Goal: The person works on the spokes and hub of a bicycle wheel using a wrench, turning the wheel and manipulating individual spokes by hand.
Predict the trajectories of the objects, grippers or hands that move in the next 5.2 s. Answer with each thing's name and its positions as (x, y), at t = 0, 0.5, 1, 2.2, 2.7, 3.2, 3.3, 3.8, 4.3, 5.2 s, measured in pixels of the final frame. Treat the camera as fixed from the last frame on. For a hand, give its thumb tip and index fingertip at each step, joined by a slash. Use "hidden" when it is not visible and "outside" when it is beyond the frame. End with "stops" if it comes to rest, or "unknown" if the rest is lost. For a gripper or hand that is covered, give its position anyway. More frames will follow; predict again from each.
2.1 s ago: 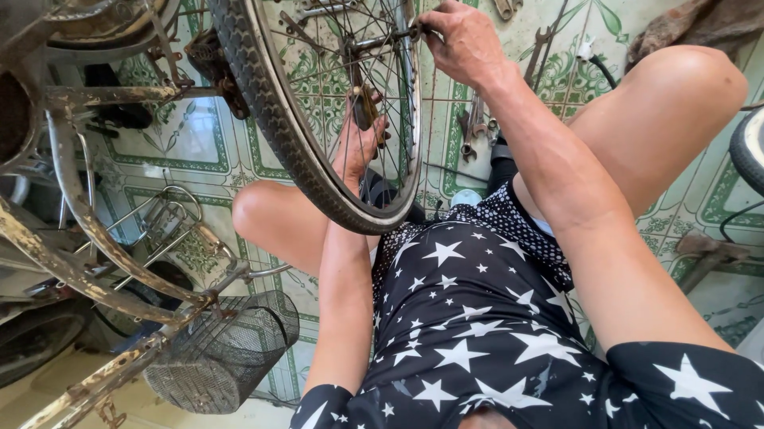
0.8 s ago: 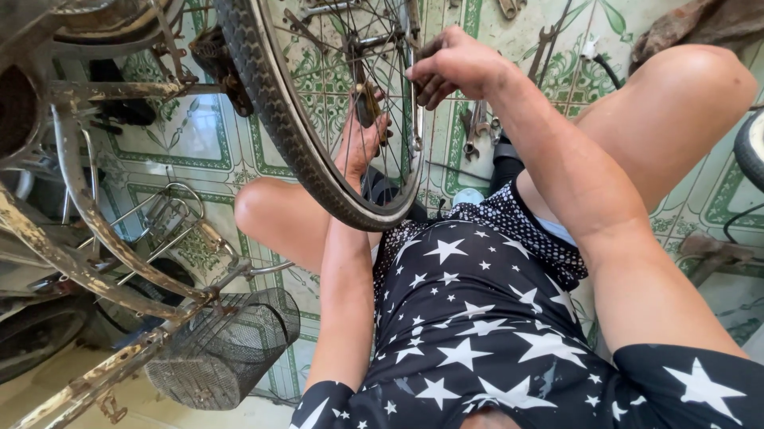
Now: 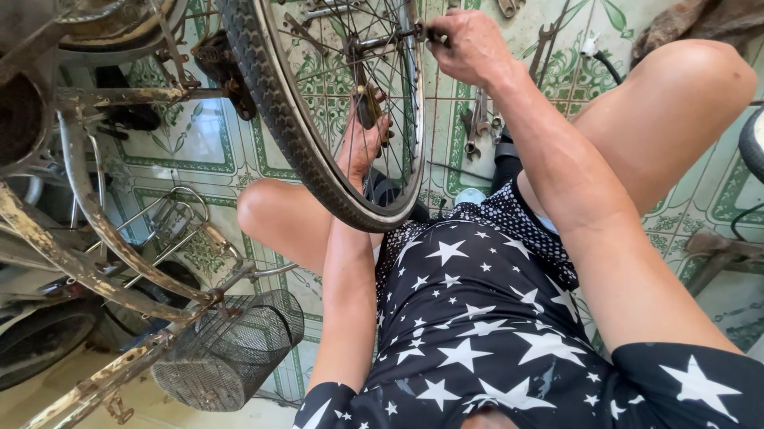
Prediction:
small steel wrench: (434, 37) (432, 43) (412, 92) (428, 31) (430, 44) (429, 79) (420, 89) (418, 102) (429, 38) (427, 27)
right hand: (434, 42)/(427, 33) (432, 54)/(424, 41) (410, 68)/(412, 69) (427, 30)/(421, 23) (433, 50)/(424, 42) (422, 64)/(420, 50) (417, 69)/(416, 58) (416, 83)/(415, 85) (430, 40)/(427, 36) (427, 29)/(423, 18)

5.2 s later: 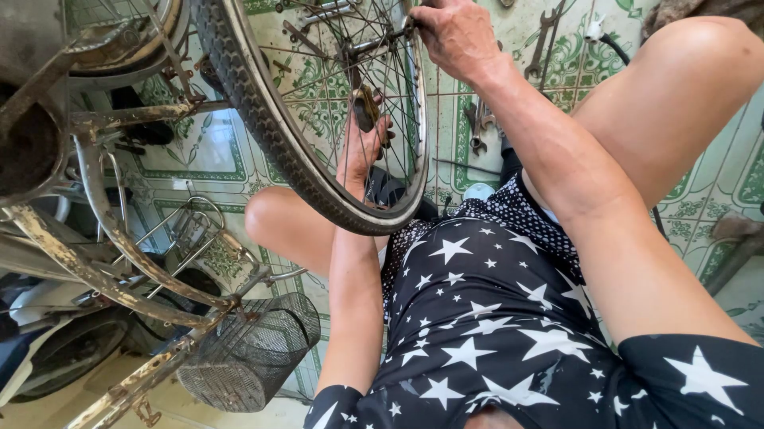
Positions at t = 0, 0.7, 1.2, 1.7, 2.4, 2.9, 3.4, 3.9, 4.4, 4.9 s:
small steel wrench: (419, 24) (423, 43) (408, 92) (430, 98) (423, 30) (425, 37) (416, 94) (452, 85) (434, 27) (432, 20)
right hand: (418, 26)/(414, 15) (423, 53)/(418, 43) (403, 65)/(405, 68) (423, 82)/(419, 80) (422, 30)/(414, 25) (421, 43)/(419, 37) (409, 67)/(409, 61) (435, 68)/(433, 58) (430, 27)/(424, 17) (428, 20)/(421, 10)

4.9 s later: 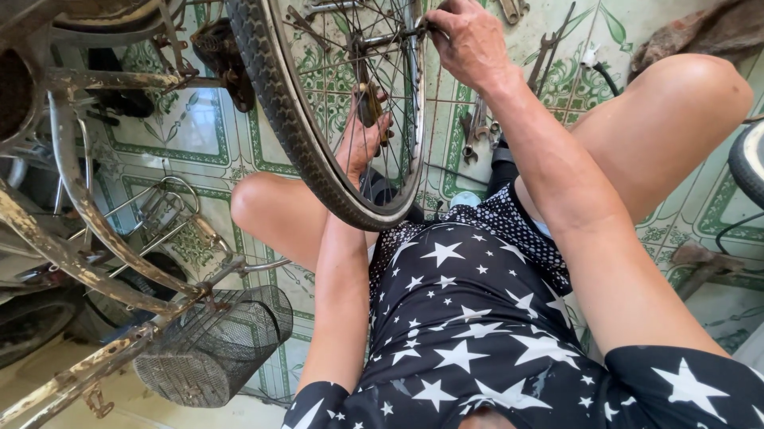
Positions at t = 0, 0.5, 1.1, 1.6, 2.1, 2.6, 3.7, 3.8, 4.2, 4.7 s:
small steel wrench: (437, 30) (429, 71) (412, 88) (442, 44) (424, 31) (422, 29) (407, 89) (408, 89) (435, 46) (433, 37)
spoked bicycle wheel: (359, 57) (359, 54) (358, 61) (361, 58) (345, 55) (341, 51) (342, 54) (343, 54) (344, 54) (349, 55)
right hand: (433, 29)/(428, 19) (424, 59)/(422, 52) (404, 69)/(407, 66) (433, 51)/(431, 44) (421, 35)/(417, 25) (418, 32)/(415, 21) (403, 61)/(405, 69) (408, 67)/(406, 73) (430, 57)/(429, 42) (423, 43)/(420, 29)

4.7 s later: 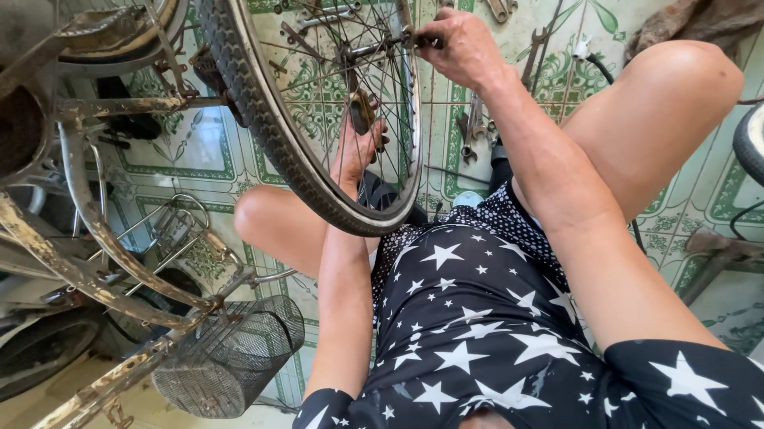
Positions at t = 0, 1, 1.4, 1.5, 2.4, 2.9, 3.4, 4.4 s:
small steel wrench: (427, 42) (424, 92) (406, 97) (406, 94) (421, 37) (425, 48) (429, 91) (431, 43)
right hand: (417, 49)/(413, 35) (412, 75)/(411, 59) (398, 69)/(401, 73) (399, 68)/(402, 73) (418, 37)/(409, 27) (418, 52)/(413, 43) (417, 72)/(417, 57) (426, 50)/(422, 36)

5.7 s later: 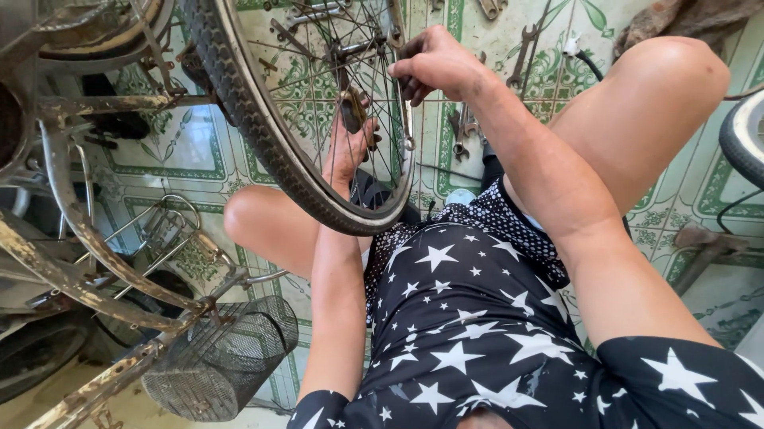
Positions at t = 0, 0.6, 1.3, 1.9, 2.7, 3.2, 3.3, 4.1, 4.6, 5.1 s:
small steel wrench: (403, 98) (420, 52) (413, 34) (413, 44) (405, 98) (422, 47) (420, 41) (418, 29) (413, 31) (410, 37)
right hand: (392, 67)/(396, 71) (422, 61)/(415, 53) (410, 35)/(400, 25) (408, 52)/(402, 41) (395, 68)/(399, 70) (423, 56)/(418, 46) (422, 50)/(418, 39) (412, 31)/(407, 17) (409, 31)/(404, 22) (410, 42)/(402, 29)

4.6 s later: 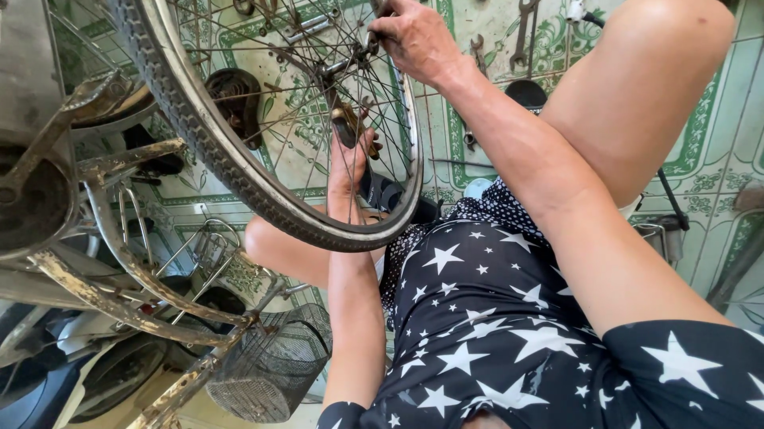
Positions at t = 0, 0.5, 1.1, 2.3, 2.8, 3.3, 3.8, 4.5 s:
small steel wrench: (382, 36) (382, 41) (405, 88) (407, 37) (399, 30) (399, 43) (406, 96) (412, 88)
locking pliers: (343, 117) (341, 117) (344, 118) (348, 110) (357, 108) stops
spoked bicycle wheel: (313, 73) (313, 74) (320, 78) (331, 75) (343, 76) (340, 85) (342, 77) (341, 77)
left hand: (369, 131)/(357, 113) (370, 129)/(359, 111) (370, 130)/(354, 113) (363, 123)/(357, 107) (374, 129)/(362, 108) (376, 125)/(348, 100) (379, 120)/(355, 97) (367, 122)/(354, 100)
right hand: (379, 36)/(371, 29) (382, 46)/(372, 36) (387, 76)/(385, 55) (405, 46)/(395, 36) (397, 34)/(384, 27) (392, 43)/(385, 40) (386, 71)/(392, 72) (398, 81)/(398, 70)

